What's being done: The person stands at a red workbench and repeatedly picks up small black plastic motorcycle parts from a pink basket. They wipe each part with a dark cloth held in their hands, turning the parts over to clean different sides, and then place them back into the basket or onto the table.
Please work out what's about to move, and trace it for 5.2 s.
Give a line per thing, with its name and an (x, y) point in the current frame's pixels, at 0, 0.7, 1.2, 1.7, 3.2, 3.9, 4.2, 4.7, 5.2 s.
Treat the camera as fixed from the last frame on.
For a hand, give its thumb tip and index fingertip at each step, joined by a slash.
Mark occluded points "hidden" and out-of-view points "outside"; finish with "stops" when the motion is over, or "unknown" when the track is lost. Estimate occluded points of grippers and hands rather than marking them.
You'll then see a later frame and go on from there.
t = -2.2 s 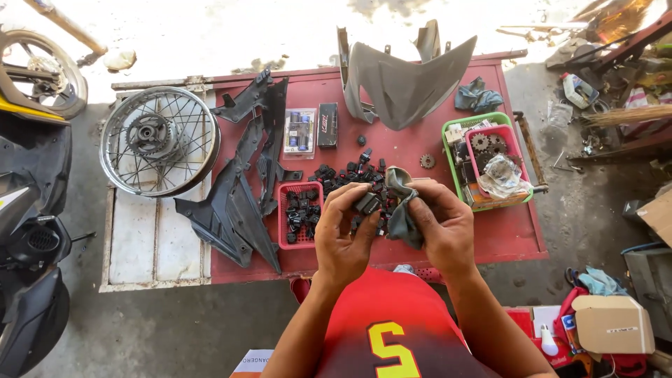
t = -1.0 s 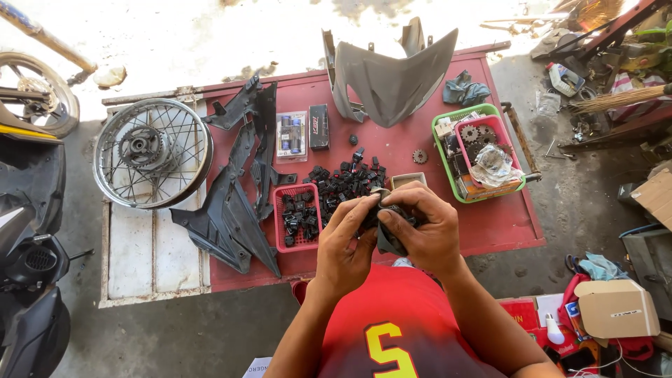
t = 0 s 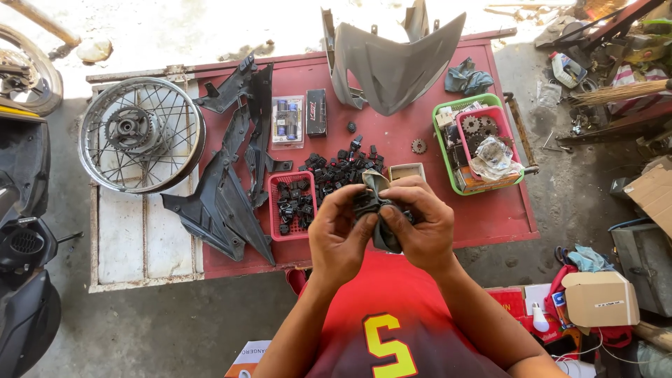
dark gray-green wiping cloth: (382, 208) (376, 208) (395, 201) (388, 211) (390, 205) (389, 196) (389, 197) (387, 194) (386, 200)
small black plastic switch: (365, 202) (359, 196) (368, 200) (376, 210) (377, 203) (373, 195) (378, 200) (373, 196) (371, 197)
left hand: (377, 217)/(362, 188) (369, 212)/(356, 183) (380, 210)/(363, 177) (380, 215)/(380, 195) (387, 213)/(373, 188) (384, 206)/(367, 177) (388, 205)/(380, 184) (382, 205)/(373, 178) (376, 198)/(370, 183)
right hand: (379, 208)/(379, 194) (375, 208)/(377, 193) (404, 190)/(398, 181) (393, 199)/(393, 197) (387, 195)/(387, 185) (385, 190)/(392, 177) (388, 187)/(392, 179) (385, 189)/(386, 179) (388, 200)/(386, 170)

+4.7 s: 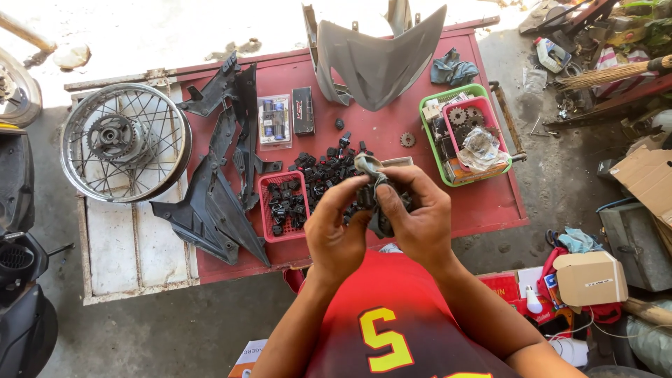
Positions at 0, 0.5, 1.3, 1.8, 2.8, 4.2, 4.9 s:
dark gray-green wiping cloth: (378, 193) (378, 199) (382, 198) (382, 198) (364, 194) (347, 225) (337, 210)
small black plastic switch: (364, 196) (362, 198) (365, 197) (368, 200) (344, 187) hidden hidden
left hand: (374, 205)/(363, 179) (367, 198)/(360, 184) (374, 208)/(352, 177) (367, 203)/(371, 183) (354, 194)/(342, 168) (326, 221)/(323, 211) (329, 201)/(326, 192)
right hand: (376, 189)/(376, 178) (380, 200)/(376, 169) (375, 210)/(376, 181) (383, 194)/(382, 187) (367, 183)/(358, 177) (347, 215)/(347, 212) (339, 197)/(338, 194)

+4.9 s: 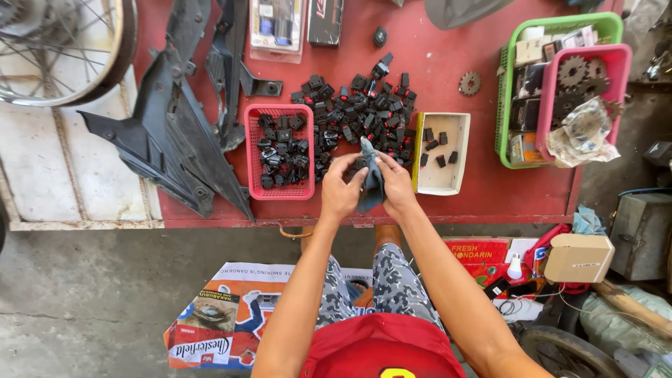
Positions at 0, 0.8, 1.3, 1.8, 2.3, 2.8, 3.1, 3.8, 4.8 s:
dark gray-green wiping cloth: (371, 176) (457, 349) outside outside outside outside outside outside outside
small black plastic switch: (359, 165) outside outside outside outside outside outside outside outside
left hand: (367, 172)/(364, 156) outside outside outside outside outside outside outside outside
right hand: (378, 159)/(376, 150) (460, 356)/(458, 311) outside/(492, 351) outside outside outside outside outside outside

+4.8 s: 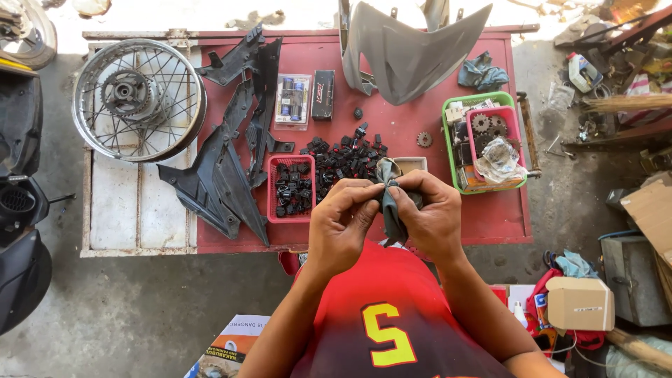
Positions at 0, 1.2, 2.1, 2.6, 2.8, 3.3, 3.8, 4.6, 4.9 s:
dark gray-green wiping cloth: (392, 202) (321, 183) (355, 198) (356, 200) (360, 202) (362, 202) (361, 201) (380, 158) (404, 165)
small black plastic switch: (380, 194) (312, 181) hidden hidden hidden hidden hidden hidden hidden
black switch with white connector: hidden hidden hidden hidden hidden hidden hidden (370, 141) (394, 150)
left hand: (378, 203)/(383, 188) (317, 183)/(316, 176) (344, 194)/(344, 180) (344, 190)/(345, 186) (345, 190)/(344, 185) (343, 191)/(347, 185) (345, 194)/(348, 185) (374, 151)/(367, 131) (405, 164)/(392, 135)
right hand: (392, 194)/(391, 194) (321, 177)/(320, 171) (357, 190)/(360, 185) (358, 193)/(361, 188) (363, 194)/(365, 189) (366, 193)/(369, 189) (366, 192)/(369, 188) (392, 147)/(387, 132) (408, 157)/(401, 139)

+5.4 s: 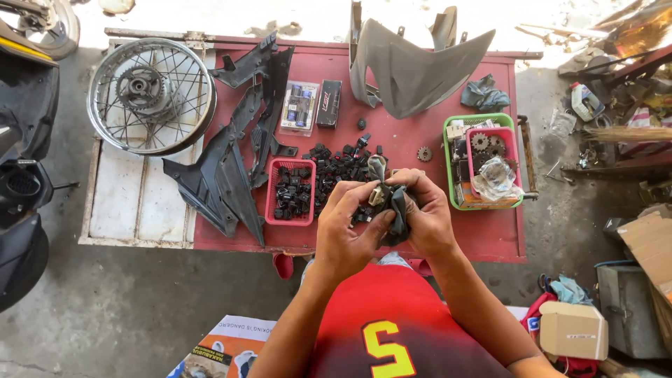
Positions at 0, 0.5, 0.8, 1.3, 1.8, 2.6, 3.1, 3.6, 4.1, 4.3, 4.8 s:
dark gray-green wiping cloth: (395, 205) (366, 213) (378, 215) (385, 207) (392, 202) (399, 192) (399, 188) (390, 189) (377, 180) stops
black switch with white connector: (381, 196) (347, 208) (357, 211) (374, 212) (379, 210) (385, 202) (384, 195) (379, 198) (374, 193) (370, 194) (369, 193)
left hand: (396, 210)/(380, 180) (357, 220)/(348, 191) (357, 226)/(361, 196) (378, 226)/(367, 193) (387, 224)/(371, 191) (389, 210)/(376, 184) (388, 202)/(376, 174) (384, 199)/(376, 175) (376, 197)/(368, 171) stops
right hand: (391, 192)/(382, 183) (366, 215)/(362, 194) (378, 226)/(377, 201) (392, 221)/(380, 188) (400, 211)/(387, 183) (408, 198)/(402, 170) (409, 187)/(398, 171) (398, 196)/(391, 175) (377, 206)/(381, 170) (376, 208)/(379, 171) (379, 207)/(376, 174)

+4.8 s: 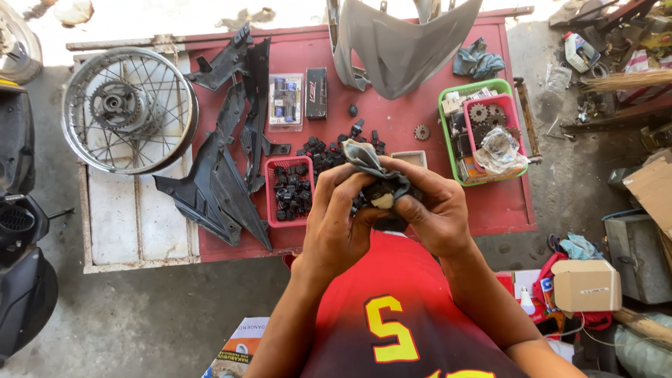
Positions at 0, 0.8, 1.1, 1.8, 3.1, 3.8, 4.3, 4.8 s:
dark gray-green wiping cloth: (382, 175) (406, 197) (412, 204) (422, 190) (393, 174) (402, 191) stops
left hand: (389, 204)/(373, 169) (395, 205)/(384, 169) (392, 206)/(387, 168) (354, 176)/(385, 161) (373, 175)/(393, 185) (370, 176)/(381, 181) (387, 186)/(397, 188) (394, 191)/(397, 190)
right hand: (392, 206)/(383, 171) (415, 190)/(404, 174) (416, 177)/(403, 177) (430, 177)/(422, 150) (389, 198)/(382, 165) (409, 198)/(400, 183) (402, 202)/(399, 181) (407, 197)/(401, 186)

